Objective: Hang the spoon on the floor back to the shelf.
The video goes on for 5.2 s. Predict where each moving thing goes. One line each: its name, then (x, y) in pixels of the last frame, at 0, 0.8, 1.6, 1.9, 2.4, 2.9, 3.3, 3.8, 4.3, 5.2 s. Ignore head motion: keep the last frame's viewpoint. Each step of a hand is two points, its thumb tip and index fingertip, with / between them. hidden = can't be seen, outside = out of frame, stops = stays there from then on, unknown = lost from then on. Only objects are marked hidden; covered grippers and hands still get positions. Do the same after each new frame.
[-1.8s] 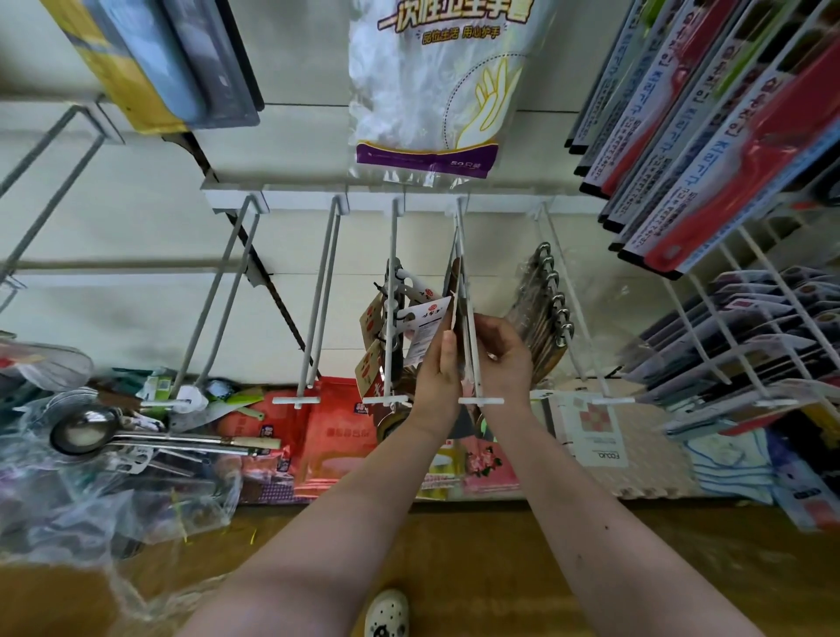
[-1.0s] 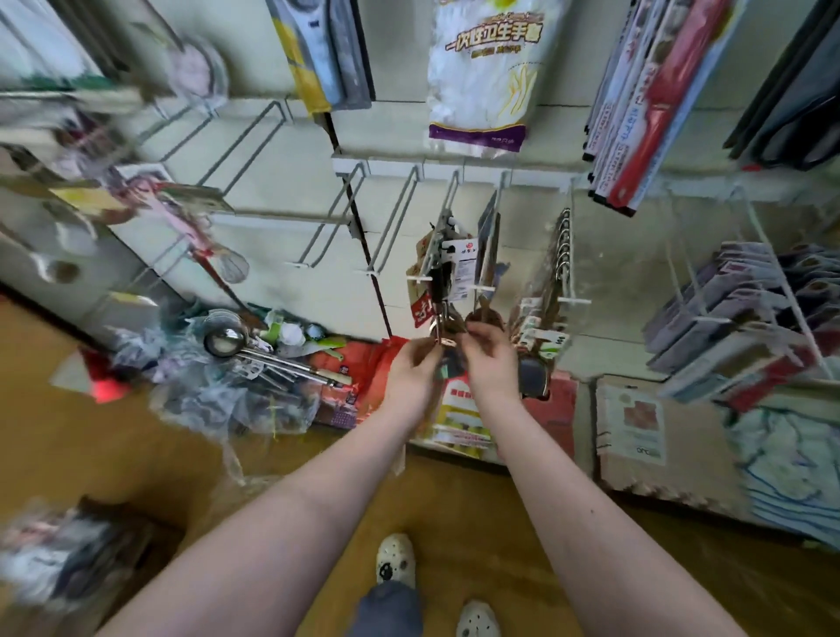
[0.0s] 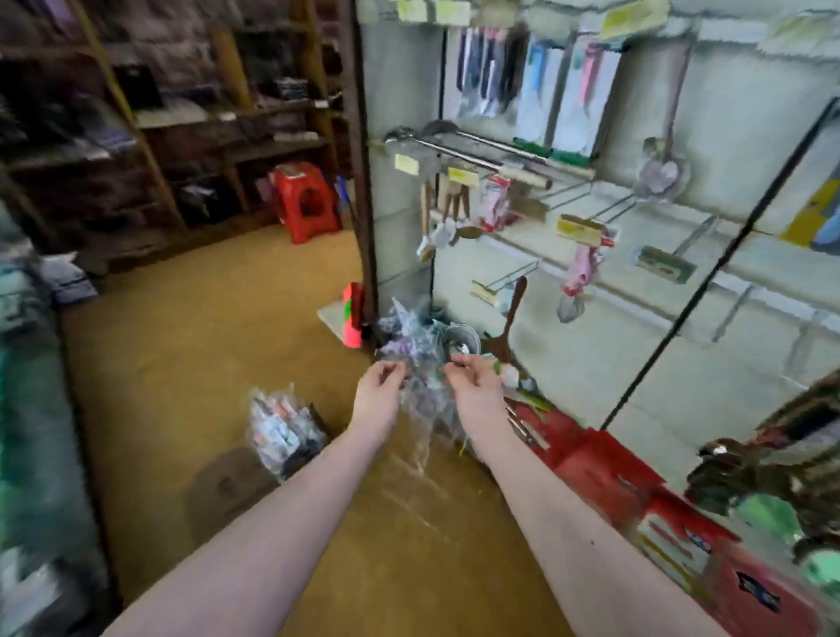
large all-steel ladle in plastic wrap: (278, 427) (278, 427) (278, 427) (278, 427) (275, 432) (276, 430) (279, 422) (257, 430) (245, 453) (243, 442)
orange-handled steel ladle: hidden hidden (276, 413) (276, 413) (276, 413) hidden hidden hidden (289, 426) (278, 417)
left hand: (403, 367)/(410, 370) (144, 406)/(157, 405) (212, 396)/(215, 397) (241, 423)/(243, 425) (259, 421)/(251, 426) (262, 420)/(257, 426) (262, 415)/(262, 421) (249, 411)/(247, 419) (237, 431)/(231, 438) (238, 424)/(238, 426)
right hand: (447, 364)/(446, 359) (207, 374)/(206, 376) (259, 392)/(262, 393) (276, 418)/(278, 413) (268, 432)/(284, 413) (277, 426)/(282, 409) (281, 413)/(281, 402) (263, 412)/(263, 410) (283, 426)/(293, 410) (278, 421)/(282, 409)

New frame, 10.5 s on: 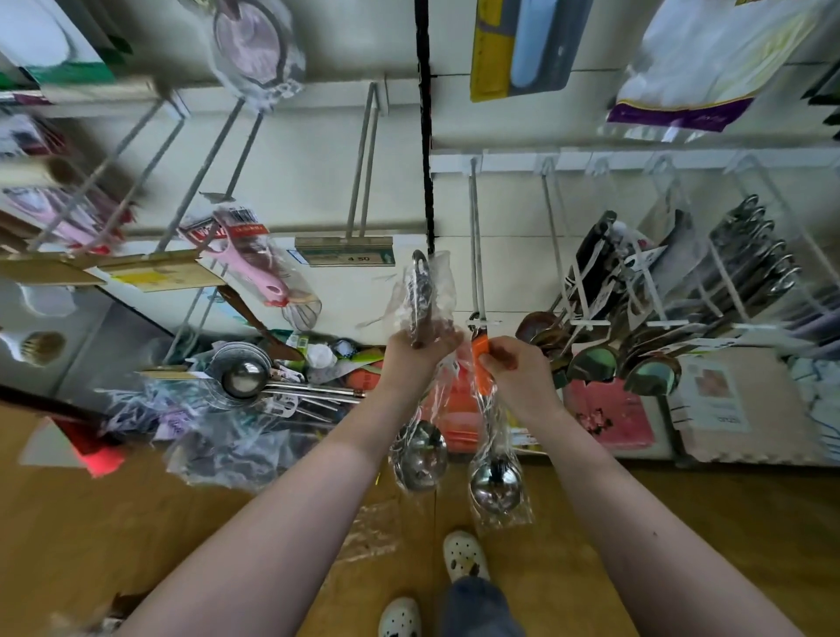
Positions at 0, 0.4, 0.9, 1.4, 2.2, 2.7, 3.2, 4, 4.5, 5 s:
large all-steel ladle in plastic wrap: (420, 370) (418, 354) (427, 302) (422, 298) (399, 385) (383, 477) (535, 560) (630, 585) (567, 540) (547, 438)
orange-handled steel ladle: (488, 414) (484, 393) (474, 311) (471, 286) (469, 278) stops
left hand: (463, 333)/(453, 328) (458, 320)/(444, 310) (466, 281)/(450, 268) (458, 278)/(445, 268) (453, 363)/(444, 361) (462, 474)/(452, 441) (574, 504)/(567, 440) (624, 564)/(602, 509) (450, 430)/(455, 412) (469, 371)/(468, 357)
right hand: (482, 354)/(473, 349) (480, 336)/(472, 335) (471, 280)/(466, 273) (468, 254)/(465, 251) (499, 334)/(497, 322) (432, 400)/(442, 345) (536, 480)/(519, 469) (626, 473)/(612, 489) (560, 428)/(555, 446) (536, 363)/(529, 363)

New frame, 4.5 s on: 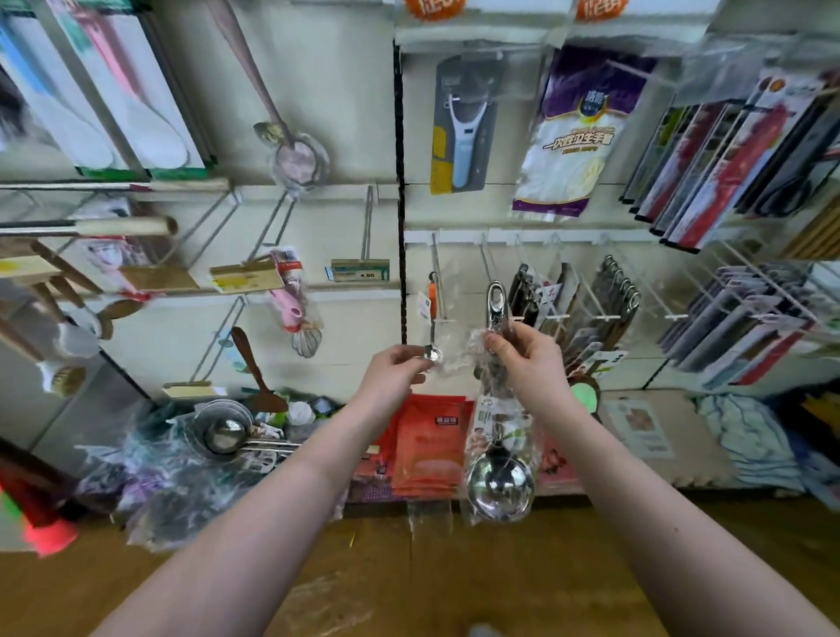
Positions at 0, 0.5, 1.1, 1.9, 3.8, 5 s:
large all-steel ladle in plastic wrap: (497, 398) (491, 378) (504, 383) (509, 384) (489, 313) (480, 301)
left hand: (429, 357)/(431, 350) (438, 348)/(437, 345) (455, 356)/(457, 353) (450, 369)/(457, 363) (486, 302)/(486, 293) (445, 329)/(440, 317)
right hand: (487, 334)/(485, 343) (479, 336)/(476, 340) (492, 349)/(490, 356) (498, 347)/(496, 354) (480, 336)/(485, 338) (460, 338)/(458, 329)

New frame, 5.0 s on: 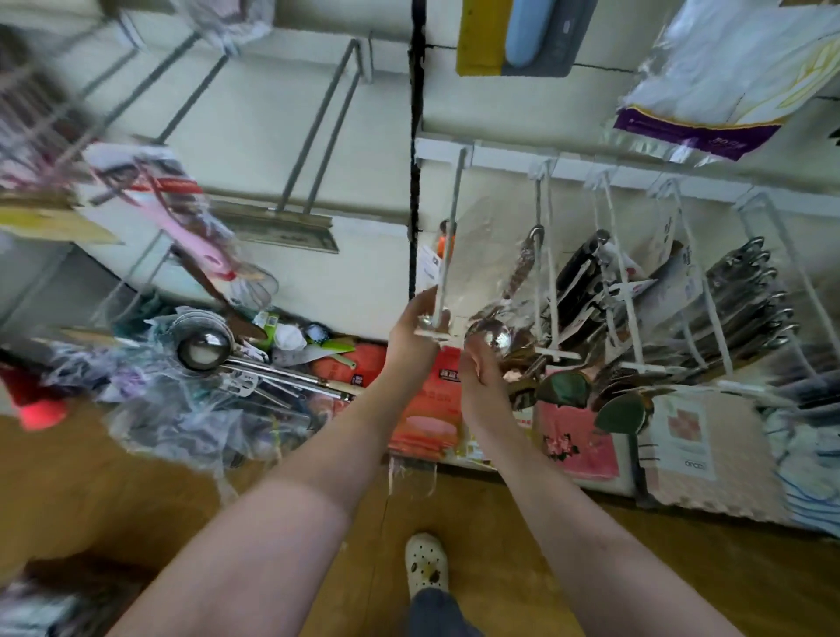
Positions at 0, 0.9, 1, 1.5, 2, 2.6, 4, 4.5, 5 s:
left hand: (449, 317)/(445, 294) outside outside outside outside outside outside outside outside
right hand: (464, 345)/(468, 323) outside outside outside outside outside outside outside outside

